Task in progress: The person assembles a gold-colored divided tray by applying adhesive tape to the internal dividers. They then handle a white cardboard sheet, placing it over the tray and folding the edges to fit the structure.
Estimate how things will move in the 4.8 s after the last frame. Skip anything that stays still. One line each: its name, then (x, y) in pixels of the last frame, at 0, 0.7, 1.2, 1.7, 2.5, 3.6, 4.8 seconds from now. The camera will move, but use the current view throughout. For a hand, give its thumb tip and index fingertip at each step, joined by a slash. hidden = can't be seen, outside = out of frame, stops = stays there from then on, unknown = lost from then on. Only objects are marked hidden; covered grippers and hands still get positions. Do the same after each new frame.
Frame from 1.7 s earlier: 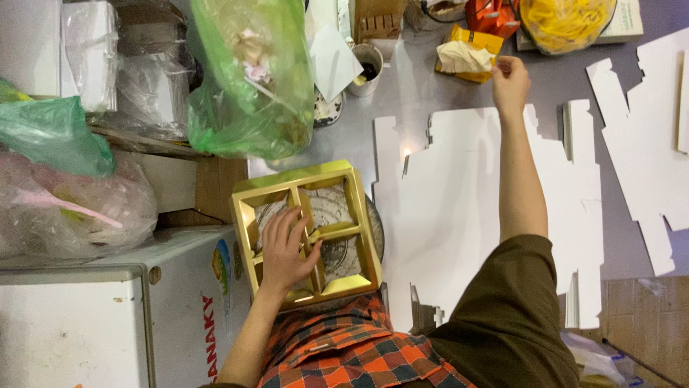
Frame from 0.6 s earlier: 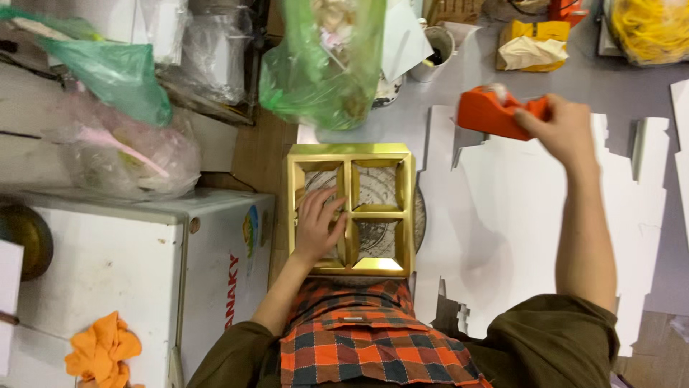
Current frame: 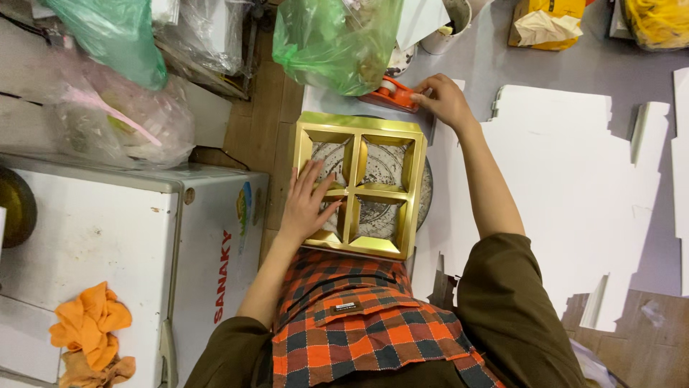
left hand: (339, 202)/(332, 173) (338, 200)/(331, 172) (334, 202)/(330, 187) (327, 193)/(327, 182) stops
right hand: (414, 103)/(419, 91) (429, 102)/(431, 104) (428, 118)/(430, 116) (370, 197)/(369, 186) (355, 193)/(363, 160) (354, 191)/(359, 156) (341, 188)/(340, 151)

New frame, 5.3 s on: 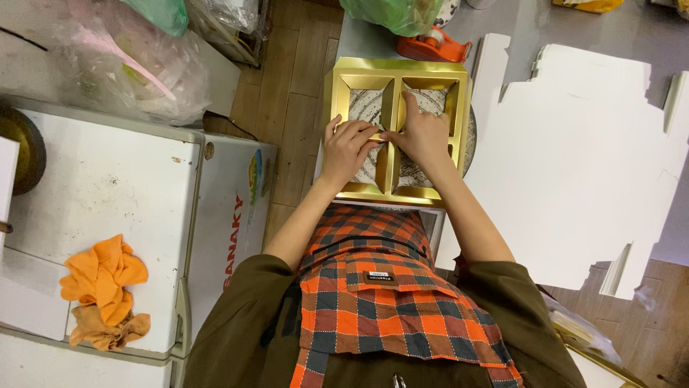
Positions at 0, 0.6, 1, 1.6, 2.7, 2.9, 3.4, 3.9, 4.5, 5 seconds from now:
gold four-compartment tray: (394, 133) (394, 134) (395, 135) (396, 134) (394, 136) (394, 136) (401, 135) (391, 127) (386, 123) (382, 126)
left hand: (377, 143)/(376, 129) (378, 143)/(376, 129) (387, 142)/(386, 136) (384, 142)/(388, 135) (378, 146)/(379, 135) (379, 145)/(380, 134) (376, 142)/(378, 130) (407, 122)/(411, 115) (415, 119)/(419, 109) (413, 123)/(419, 112)
right hand: (381, 140)/(406, 93) (404, 148)/(408, 125) (406, 149)/(408, 138) (406, 149)/(404, 144) (408, 151)/(394, 139) (409, 152)/(393, 140) (542, 69)/(546, 63) outside outside outside/(601, 5)

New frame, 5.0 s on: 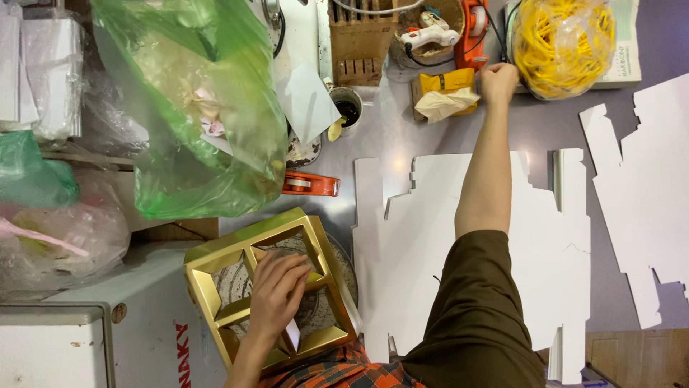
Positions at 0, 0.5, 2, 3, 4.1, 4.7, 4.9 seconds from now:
left hand: (306, 275)/(308, 266) (215, 310)/(211, 299) (230, 313)/(220, 302) (222, 310)/(220, 306) (223, 297)/(210, 282) (219, 295)/(215, 284) (220, 294)/(215, 285)
right hand: (483, 66)/(486, 71) (391, 209)/(408, 187) (232, 316)/(215, 301) (231, 309)/(214, 298) (233, 312)/(216, 300) (226, 315)/(212, 303) (227, 316)/(212, 302)

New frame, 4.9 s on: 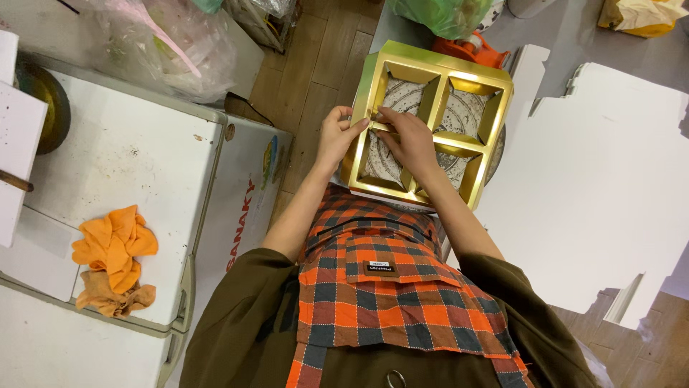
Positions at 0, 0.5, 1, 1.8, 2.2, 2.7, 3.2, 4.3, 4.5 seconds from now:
right hand: (378, 135)/(382, 108) (377, 136)/(381, 106) (375, 128)/(384, 124) (371, 129)/(395, 123) (385, 135)/(406, 122) (374, 129)/(379, 122) (372, 134)/(380, 120) (382, 137)/(388, 122) (405, 139)/(410, 123)

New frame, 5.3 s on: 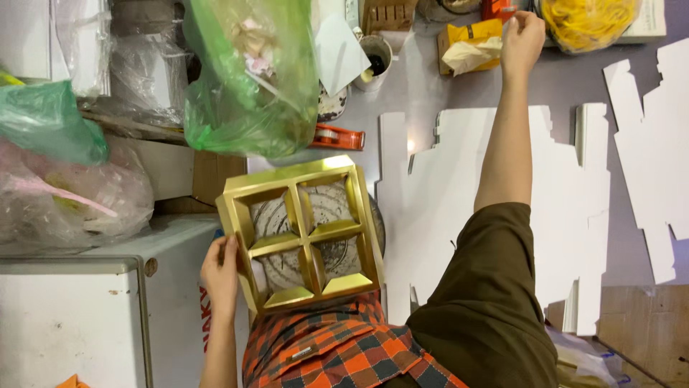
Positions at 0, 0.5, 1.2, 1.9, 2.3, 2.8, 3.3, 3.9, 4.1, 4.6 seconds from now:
gold four-compartment tray: (301, 236) (308, 241) (303, 241) (298, 244) (297, 242) (300, 243) (292, 256) (294, 255) (293, 256) (288, 261)
left hand: (233, 240)/(232, 239) (304, 249)/(301, 241) (284, 252)/(280, 246) (235, 260)/(230, 248) (237, 247)/(244, 234) (254, 249)/(242, 235) (248, 257)/(242, 255) (266, 273)/(261, 260) (257, 266)/(253, 262) (245, 272)/(240, 269)
right hand: (513, 16)/(518, 13) (510, 8)/(506, 13) (503, 30)/(505, 28) (253, 263)/(238, 221) (251, 259)/(244, 216) (255, 256)/(247, 214) (273, 271)/(266, 251) (272, 270)/(266, 255) (269, 274)/(264, 258) (267, 275)/(264, 259)

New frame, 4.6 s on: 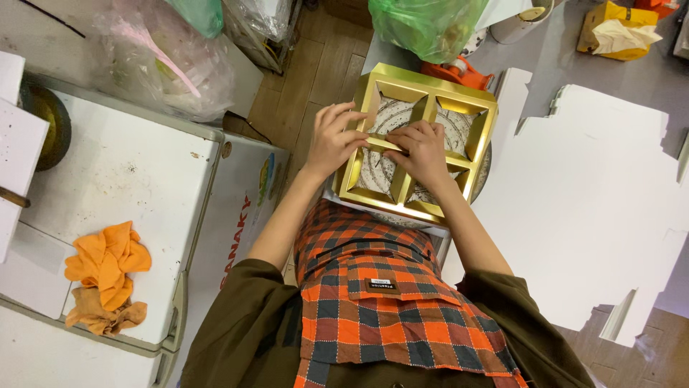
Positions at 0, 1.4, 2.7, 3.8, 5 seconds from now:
left hand: (367, 144)/(364, 139) (356, 147)/(354, 146) (388, 156)/(407, 149) (406, 163)/(411, 156) (391, 162)/(394, 151)
right hand: (384, 155)/(389, 137) (383, 158)/(385, 144) (423, 163)/(425, 150) (417, 168)/(423, 156) (416, 166)/(420, 157)

